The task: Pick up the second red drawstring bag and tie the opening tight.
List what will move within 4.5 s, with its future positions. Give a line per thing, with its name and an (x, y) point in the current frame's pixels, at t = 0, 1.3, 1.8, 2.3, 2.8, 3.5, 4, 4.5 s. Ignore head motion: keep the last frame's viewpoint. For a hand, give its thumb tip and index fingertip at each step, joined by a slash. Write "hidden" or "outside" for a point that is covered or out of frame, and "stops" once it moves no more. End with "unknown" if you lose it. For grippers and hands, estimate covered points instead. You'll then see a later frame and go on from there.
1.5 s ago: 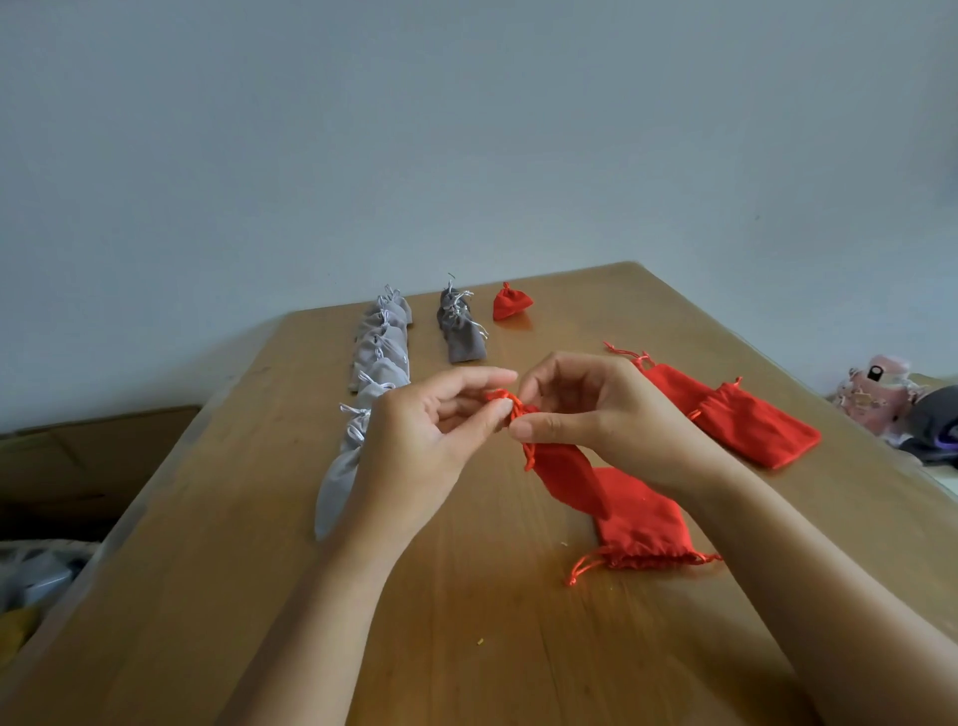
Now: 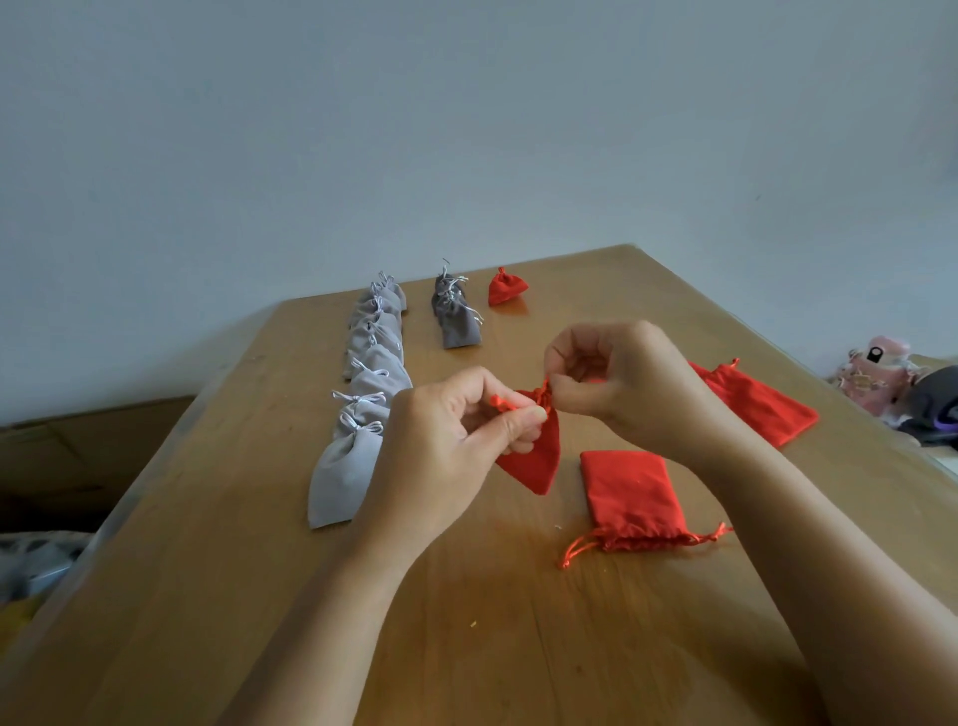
red drawstring bag: (531, 449) (526, 414) (531, 423) (527, 426) (476, 412) (510, 475) (514, 468) (500, 449)
left hand: (538, 410)/(532, 413) (520, 386)/(523, 384) (524, 387)/(528, 387) (535, 400)/(533, 405) (467, 354)/(483, 357) (478, 413)/(482, 442) (508, 425)/(506, 434) (476, 397)/(489, 412)
right hand: (552, 392)/(555, 391) (542, 367)/(540, 367) (536, 364)/(537, 371) (538, 370)/(535, 367) (515, 383)/(517, 382) (486, 418)/(479, 416) (488, 404)/(476, 404) (489, 400)/(477, 386)

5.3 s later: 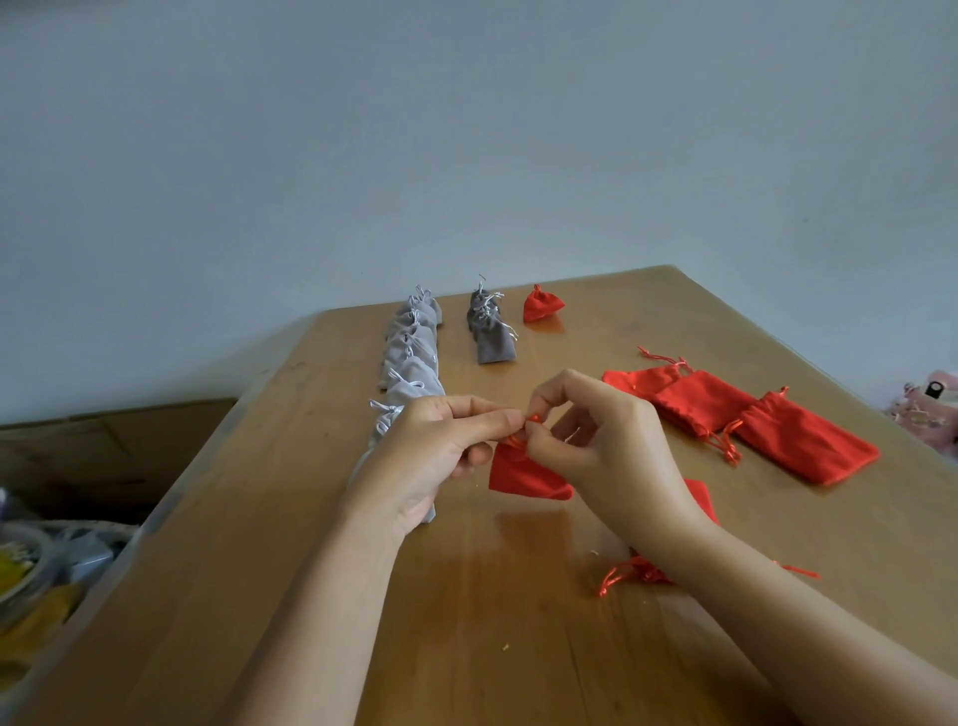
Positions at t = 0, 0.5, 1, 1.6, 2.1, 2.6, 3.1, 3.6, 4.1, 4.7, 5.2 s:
red drawstring bag: (525, 472) (527, 453) (519, 439) (518, 443) (547, 467) (519, 438) (520, 458) (527, 452) (586, 472) (603, 466) (592, 500)
left hand: (522, 419)/(520, 428) (516, 417)/(500, 427) (516, 395)/(514, 404) (523, 397)/(527, 398) (526, 401)/(527, 417) (510, 393)/(513, 397) (514, 400)/(518, 398) (518, 401)/(519, 394) (543, 413)/(528, 391) (532, 397)/(540, 394) (548, 393)/(550, 385)
right hand: (525, 430)/(534, 427) (536, 410)/(540, 410) (521, 420)/(523, 409) (530, 402)/(536, 405) (542, 395)/(547, 398) (533, 416)/(533, 406) (538, 415)/(536, 408) (532, 418)/(525, 409) (532, 423)/(534, 409) (539, 403)/(538, 417) (565, 414)/(545, 412)

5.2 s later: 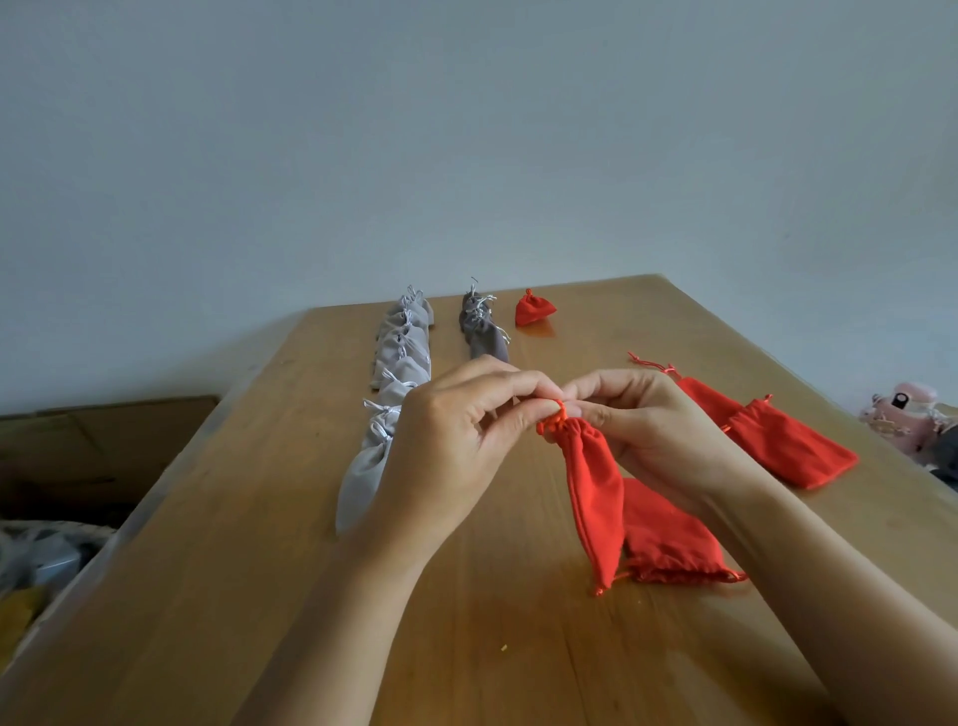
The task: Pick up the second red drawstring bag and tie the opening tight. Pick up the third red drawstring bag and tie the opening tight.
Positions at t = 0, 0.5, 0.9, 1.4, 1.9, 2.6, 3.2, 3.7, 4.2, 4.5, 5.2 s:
red drawstring bag: (596, 501) (602, 529) (614, 540) (579, 496) (586, 470) (537, 309) (530, 321) (535, 312) (542, 322) (531, 308) (531, 308)
left hand: (553, 395)/(555, 387) (578, 422)/(564, 415) (585, 437)/(569, 442) (582, 459)/(569, 458) (589, 420)/(559, 397) (522, 274)/(528, 280) (519, 303)/(522, 301) (530, 289)/(530, 288) (533, 290)/(536, 299) (566, 317)/(546, 329) (618, 382)/(599, 380)
right hand: (571, 416)/(550, 414) (573, 431)/(563, 433) (570, 447)/(573, 450) (579, 455)/(575, 447) (595, 401)/(600, 397) (647, 378)/(641, 355) (630, 370)/(622, 352) (629, 369)/(621, 351) (630, 366)/(622, 348) (629, 364)/(626, 341) (662, 346)/(653, 336)

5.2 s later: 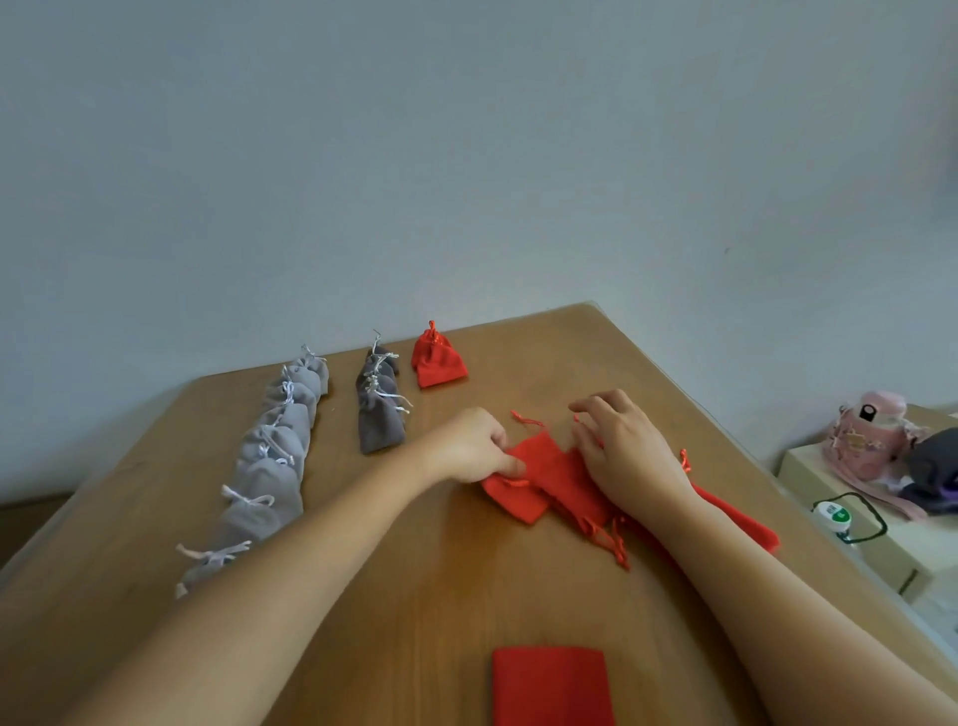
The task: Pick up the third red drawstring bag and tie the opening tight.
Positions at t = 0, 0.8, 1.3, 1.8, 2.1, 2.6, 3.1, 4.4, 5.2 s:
red drawstring bag: (516, 494) (399, 522) (350, 512) (367, 599) (355, 615) (361, 554) (350, 571) outside outside
red drawstring bag: (569, 479) outside hidden hidden hidden hidden hidden hidden hidden
left hand: (525, 471)/(501, 470) (383, 523)/(392, 522) (318, 549)/(324, 489) (365, 604)/(374, 566) (290, 549)/(332, 546) (222, 529)/(237, 515) (168, 522)/(168, 537) (338, 686)/outside (192, 657)/(235, 661)
right hand: (575, 418)/(568, 402) (443, 585)/(391, 529) (521, 503)/(487, 510) (323, 554)/(337, 557) (319, 557)/(319, 579) (431, 477)/(402, 467) (486, 454)/(455, 449) (289, 616)/(278, 602) (234, 679)/(283, 665)

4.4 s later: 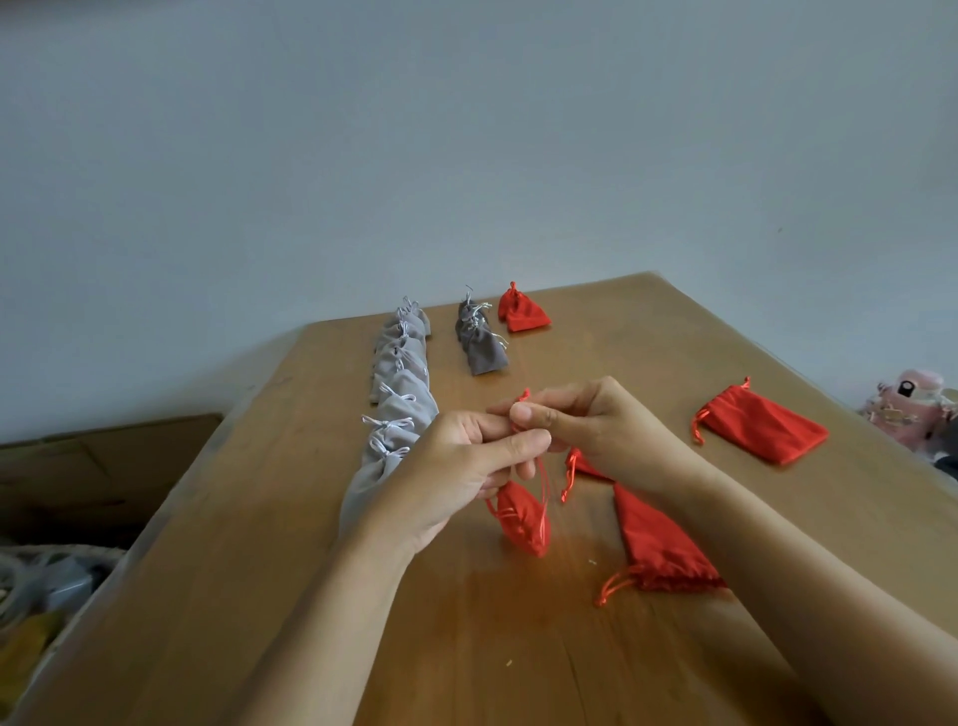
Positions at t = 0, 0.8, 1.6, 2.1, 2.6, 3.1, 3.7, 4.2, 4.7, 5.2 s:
red drawstring bag: (522, 518) (527, 479) (515, 502) (556, 431) (547, 449) (545, 499) (566, 486) (586, 558) (549, 475) (506, 441)
left hand: (558, 438)/(545, 470) (490, 399)/(510, 407) (521, 420)/(509, 419) (473, 355)/(463, 391) (453, 382)/(448, 415) (544, 424)/(553, 455) (522, 411)/(540, 427) (581, 488)/(555, 529) (508, 413)/(518, 432) (496, 419)/(504, 413)
right hand: (513, 409)/(489, 414) (500, 425)/(507, 440) (515, 403)/(504, 425) (618, 324)/(620, 337) (607, 332)/(609, 355) (505, 399)/(489, 431) (578, 343)/(552, 338) (528, 378)/(491, 386) (505, 411)/(526, 421) (512, 437)/(510, 438)

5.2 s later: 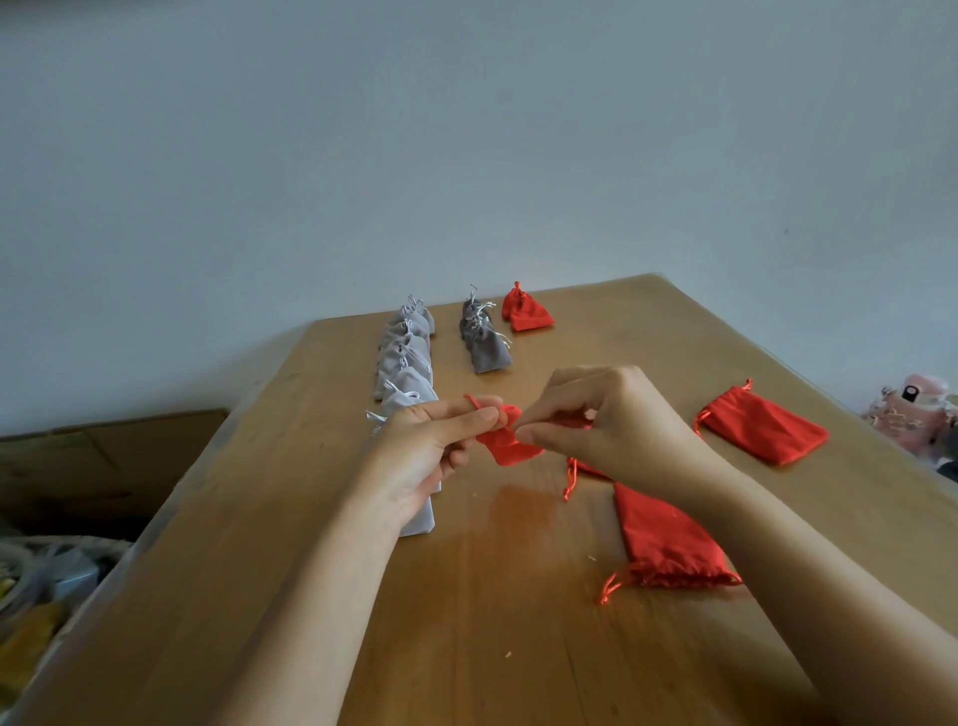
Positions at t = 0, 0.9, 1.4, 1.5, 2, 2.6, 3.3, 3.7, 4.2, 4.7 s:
red drawstring bag: (509, 437) (588, 460) (569, 468) (555, 472) (551, 478) (542, 482) (533, 461) (534, 427) (589, 443) (577, 440)
left hand: (500, 415)/(507, 410) (543, 419)/(543, 400) (527, 408)/(526, 409) (532, 409)/(528, 412) (538, 415)/(530, 409) (546, 420)/(541, 414) (513, 385)/(524, 392) (534, 397)/(531, 411) (570, 421)/(562, 441) (550, 405)/(552, 414)
right hand: (514, 433)/(513, 435) (534, 429)/(543, 421) (530, 395)/(543, 429) (534, 402)/(543, 437) (546, 427)/(530, 425) (543, 428)/(549, 433) (533, 404)/(544, 418) (572, 387)/(574, 392) (581, 374)/(576, 380) (573, 371)/(572, 385)

